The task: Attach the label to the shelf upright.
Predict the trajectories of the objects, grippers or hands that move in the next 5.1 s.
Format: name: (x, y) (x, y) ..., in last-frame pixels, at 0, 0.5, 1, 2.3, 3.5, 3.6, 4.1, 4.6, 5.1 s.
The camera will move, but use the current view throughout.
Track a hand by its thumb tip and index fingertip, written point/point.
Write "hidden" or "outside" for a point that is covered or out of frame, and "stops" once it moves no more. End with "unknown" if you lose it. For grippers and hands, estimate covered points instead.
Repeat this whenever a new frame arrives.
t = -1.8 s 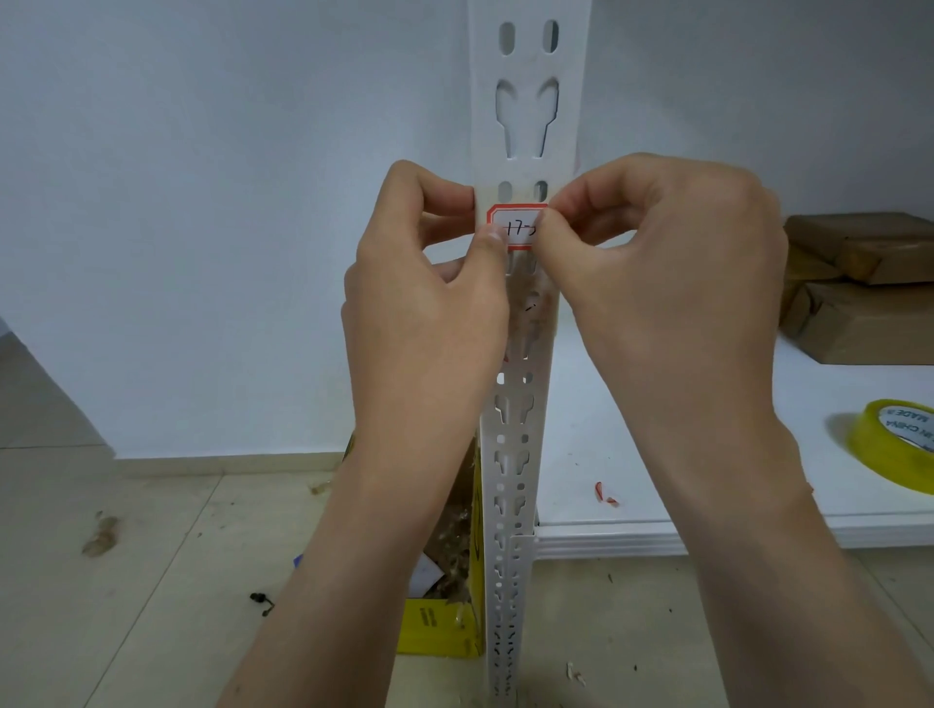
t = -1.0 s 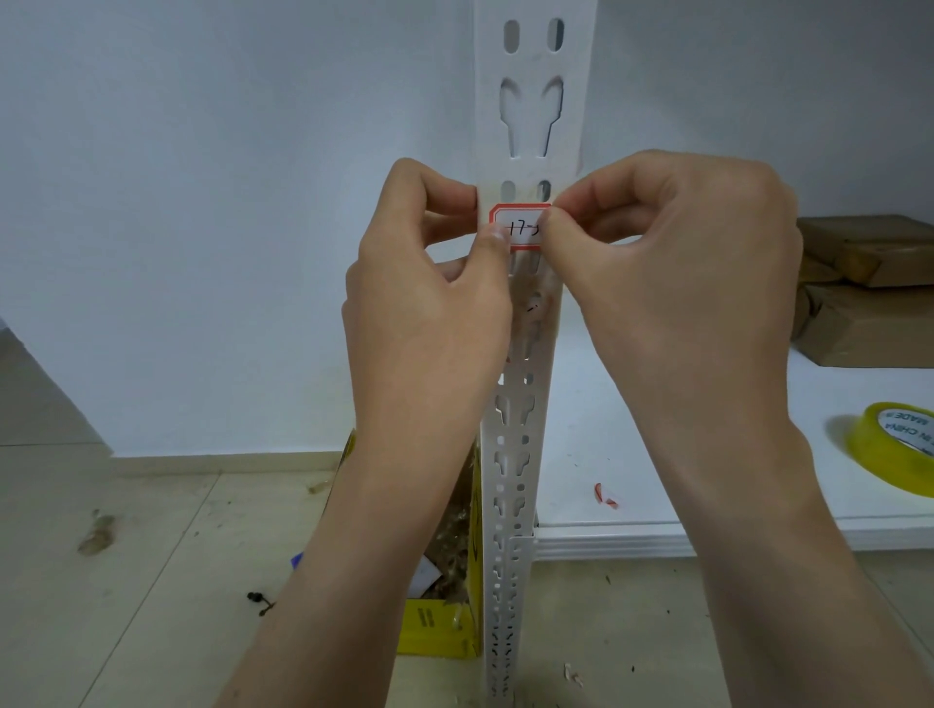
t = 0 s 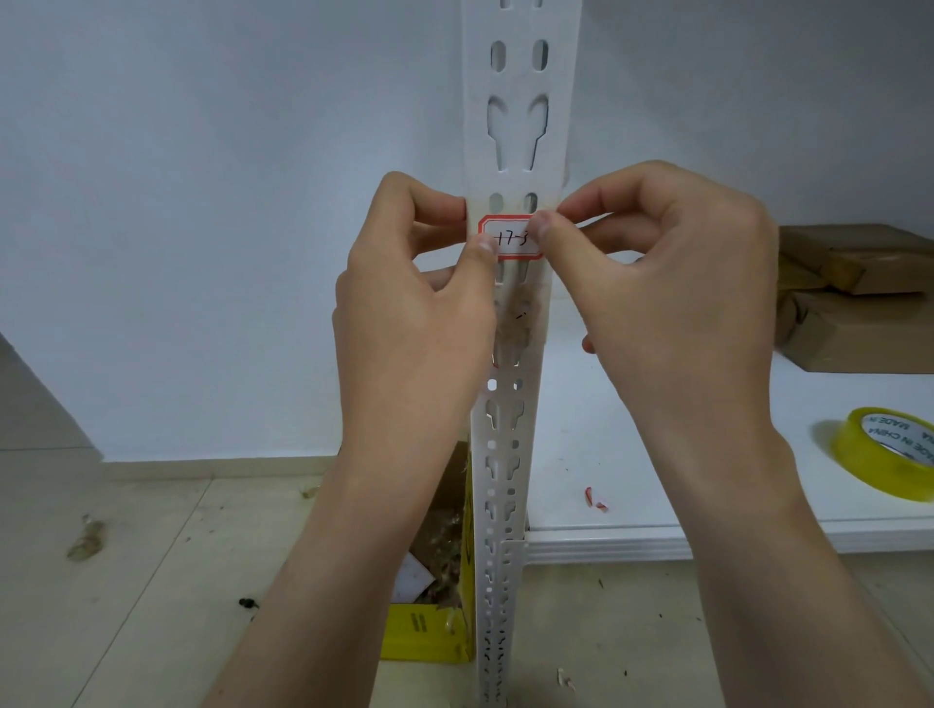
right hand: (541, 195)/(561, 200) (565, 195)/(557, 198) (551, 205)/(543, 212) (545, 200)/(548, 221) (526, 190)/(543, 204) (523, 190)/(540, 204) (529, 210)/(547, 221) (538, 203)/(543, 214) (536, 205)/(540, 213)

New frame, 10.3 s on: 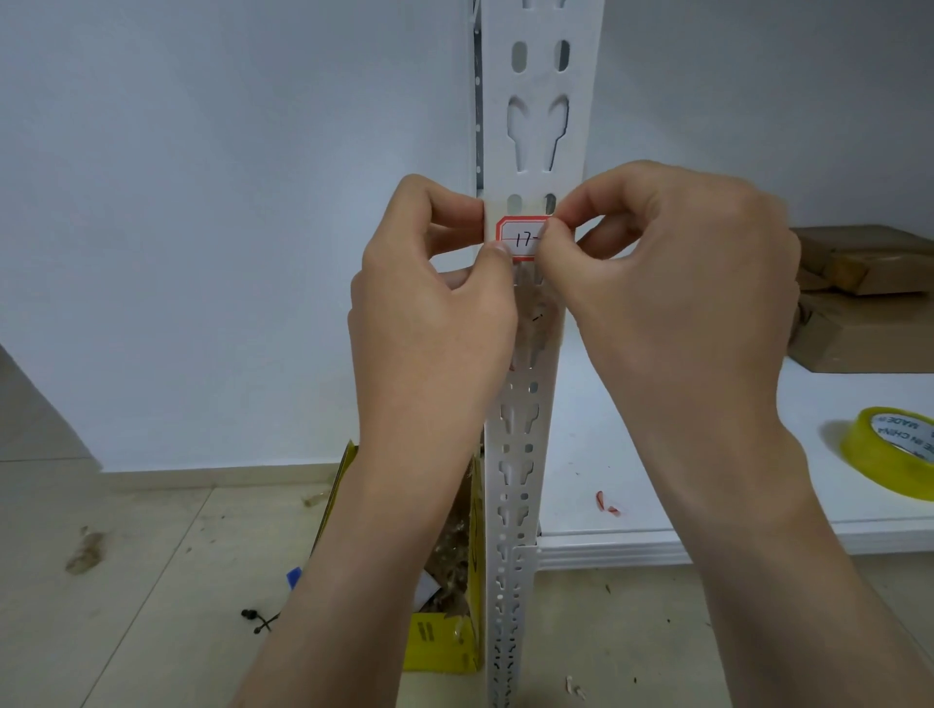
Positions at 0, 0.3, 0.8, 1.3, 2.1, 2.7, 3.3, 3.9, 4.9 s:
right hand: (550, 193)/(553, 206) (543, 200)/(550, 217) (539, 195)/(548, 203) (549, 203)/(556, 216) (547, 200)/(551, 213) (553, 198)/(556, 212) (547, 201)/(557, 225) (549, 197)/(557, 210) (555, 205)/(558, 217)

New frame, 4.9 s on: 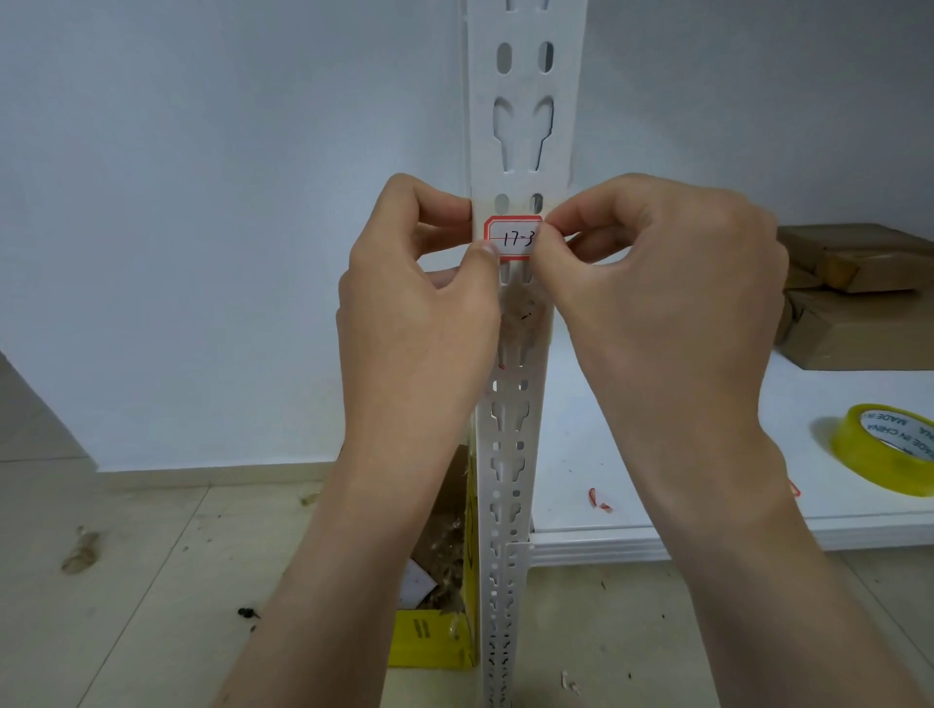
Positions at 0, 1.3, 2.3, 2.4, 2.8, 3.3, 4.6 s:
right hand: (541, 205)/(545, 217) (543, 219)/(554, 239) (545, 208)/(545, 215) (543, 205)/(542, 219) (541, 211)/(543, 227) (545, 211)/(552, 224) (537, 207)/(545, 220)

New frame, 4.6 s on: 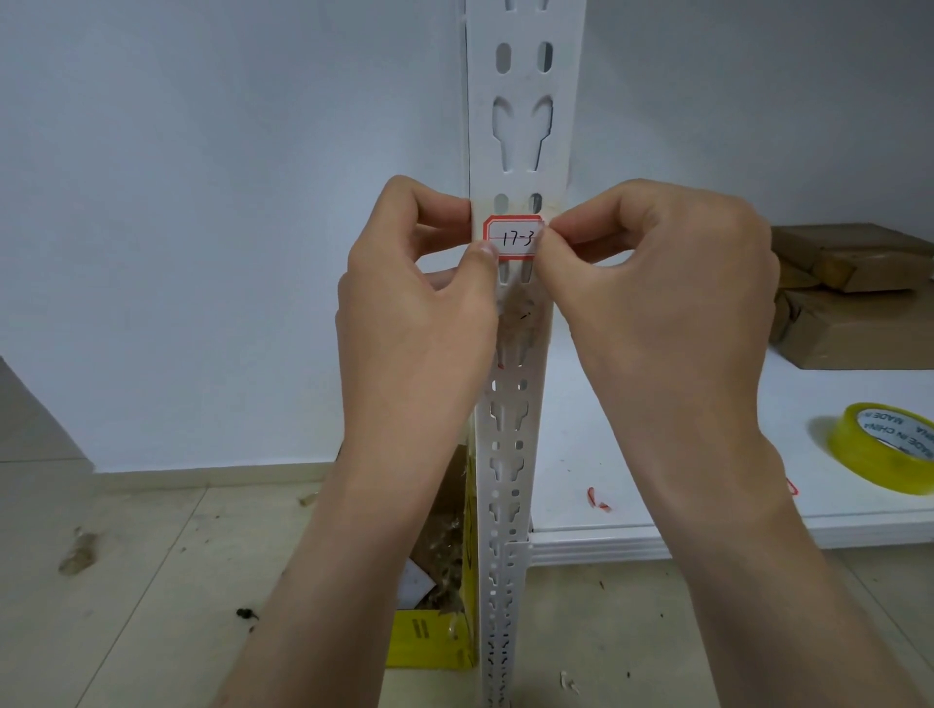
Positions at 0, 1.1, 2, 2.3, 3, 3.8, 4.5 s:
right hand: (536, 207)/(544, 220) (574, 195)/(564, 205) (551, 204)/(548, 210) (545, 206)/(549, 215) (536, 188)/(548, 202) (529, 194)/(546, 208) (538, 199)/(543, 208)

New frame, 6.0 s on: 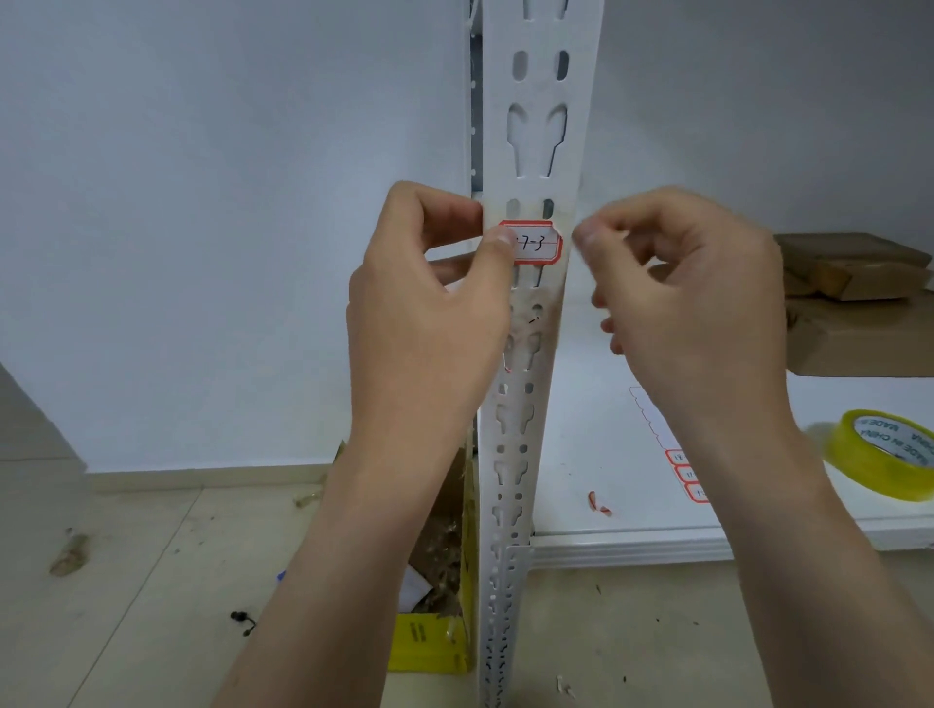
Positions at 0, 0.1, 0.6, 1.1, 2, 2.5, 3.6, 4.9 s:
left hand: (500, 215)/(484, 212) (495, 210)/(480, 201) (495, 211)/(484, 187) (492, 222)/(482, 201) stops
right hand: (593, 209)/(584, 239) (585, 212)/(583, 194) (573, 226)/(578, 208) (548, 217)/(556, 215) (554, 212)/(559, 212) (548, 219)/(556, 219) (550, 212)/(558, 219) (539, 199)/(552, 198)

